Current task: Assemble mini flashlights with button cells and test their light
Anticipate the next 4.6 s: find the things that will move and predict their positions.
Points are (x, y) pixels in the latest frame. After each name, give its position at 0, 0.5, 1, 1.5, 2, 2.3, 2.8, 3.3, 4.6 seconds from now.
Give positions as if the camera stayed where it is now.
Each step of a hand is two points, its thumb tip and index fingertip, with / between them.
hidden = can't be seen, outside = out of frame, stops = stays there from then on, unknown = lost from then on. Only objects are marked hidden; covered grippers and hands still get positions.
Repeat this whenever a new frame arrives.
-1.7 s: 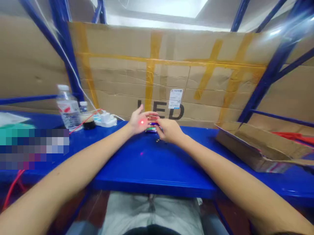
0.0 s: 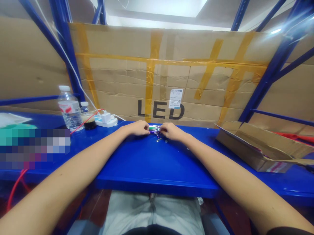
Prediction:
left hand: (149, 133)/(146, 134) (149, 135)/(146, 134) (149, 134)/(147, 133) (136, 135)/(134, 131) (157, 126)/(155, 126) (158, 131)/(157, 130) (153, 142)/(154, 141) (152, 141)/(155, 139) (159, 125)/(160, 124)
right hand: (161, 131)/(160, 133) (158, 135)/(160, 137) (165, 132)/(162, 133) (167, 131)/(168, 132) (156, 131)/(158, 132) (164, 129)/(165, 131) (162, 130)/(161, 131) (164, 127)/(161, 124) (163, 127)/(157, 126)

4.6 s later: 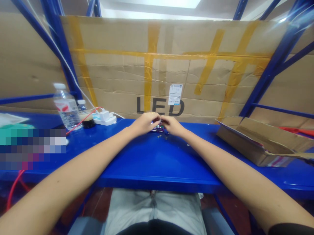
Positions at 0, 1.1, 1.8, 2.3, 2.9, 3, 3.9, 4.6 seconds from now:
left hand: (159, 122)/(160, 122) (157, 121)/(160, 120) (159, 137)/(157, 137) (155, 138)/(157, 137) (153, 138)/(154, 137) (153, 138)/(154, 138) (152, 139)/(153, 139) (157, 124)/(159, 124)
right hand: (163, 124)/(157, 124) (164, 123)/(157, 122) (161, 120)/(161, 118) (161, 125)/(161, 123) (161, 124)/(161, 123) (161, 125)/(160, 123) (160, 127)/(159, 126) (160, 131)/(159, 130)

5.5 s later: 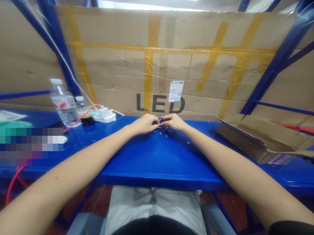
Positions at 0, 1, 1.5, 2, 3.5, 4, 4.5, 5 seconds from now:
blue mini flashlight: (161, 121) (160, 123) (163, 119) (166, 120) (158, 122) (158, 121) (157, 119) (158, 115)
left hand: (158, 125)/(159, 127) (159, 120)/(161, 122) (157, 121)/(158, 123) (165, 137)/(166, 138) (159, 117)/(160, 119) (158, 117)/(160, 115) (156, 115)/(156, 114) (156, 115)/(156, 110)
right hand: (161, 125)/(159, 124) (158, 129)/(161, 129) (161, 124)/(160, 122) (164, 125)/(164, 123) (158, 128)/(158, 128) (157, 126)/(158, 127) (158, 122)/(155, 123) (159, 118)/(159, 116)

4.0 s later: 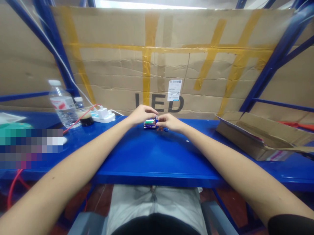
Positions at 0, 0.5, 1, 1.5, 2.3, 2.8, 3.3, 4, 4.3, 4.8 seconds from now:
blue mini flashlight: (156, 120) (155, 118) (156, 115) (158, 115) (158, 116) (161, 116) (159, 115) (161, 116) (164, 118) (162, 114)
right hand: (156, 125)/(157, 126) (157, 121)/(154, 122) (158, 117)/(157, 115) (160, 114)/(158, 115) (161, 116)/(160, 117) (160, 114)/(162, 116) (163, 114)/(160, 115) (161, 114)/(161, 117) (162, 116)/(165, 118) (162, 111)/(162, 114)

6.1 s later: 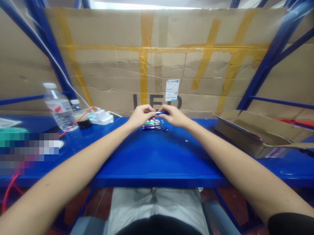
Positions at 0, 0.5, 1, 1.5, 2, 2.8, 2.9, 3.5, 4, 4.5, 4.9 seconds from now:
blue mini flashlight: (160, 114) (159, 116) (160, 117) (161, 119) (161, 119) (160, 115) (160, 115) (165, 119) (163, 118) stops
left hand: (156, 113)/(155, 113) (158, 116)/(155, 119) (156, 117)/(157, 120) (157, 118)/(157, 120) (156, 119)/(156, 122) (157, 117)/(156, 120) stops
right hand: (159, 115)/(159, 115) (160, 116)/(158, 117) (160, 115)/(164, 121) (157, 115)/(166, 122) (157, 117)/(165, 122) (159, 114)/(163, 119) (158, 114)/(164, 119) (161, 117)/(162, 119) (158, 113)/(163, 114) (159, 119)/(163, 118) (159, 117)/(164, 119)

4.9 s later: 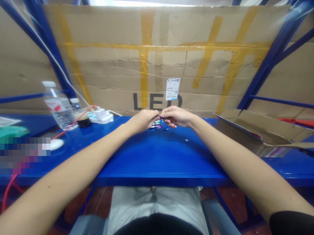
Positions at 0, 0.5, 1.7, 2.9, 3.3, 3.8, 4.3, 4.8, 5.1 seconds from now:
blue mini flashlight: (162, 117) (166, 118) (165, 117) (165, 118) (159, 123) (150, 111) stops
small silver metal clip: hidden (161, 118) (161, 116) (158, 134) (158, 134) (158, 134) (151, 134) (156, 121) (158, 113)
left hand: (158, 117)/(158, 119) (158, 118)/(158, 120) (159, 116)/(159, 117) (158, 137)/(157, 136) (157, 129)/(157, 128) (154, 114)/(152, 116) (151, 113)/(152, 114) stops
right hand: (159, 116)/(164, 118) (158, 114)/(163, 119) (159, 112)/(162, 118) (163, 114)/(166, 111) (158, 120)/(160, 116) (159, 134)/(158, 130) (153, 135)/(154, 135) (155, 125)/(152, 126) (160, 116)/(156, 114)

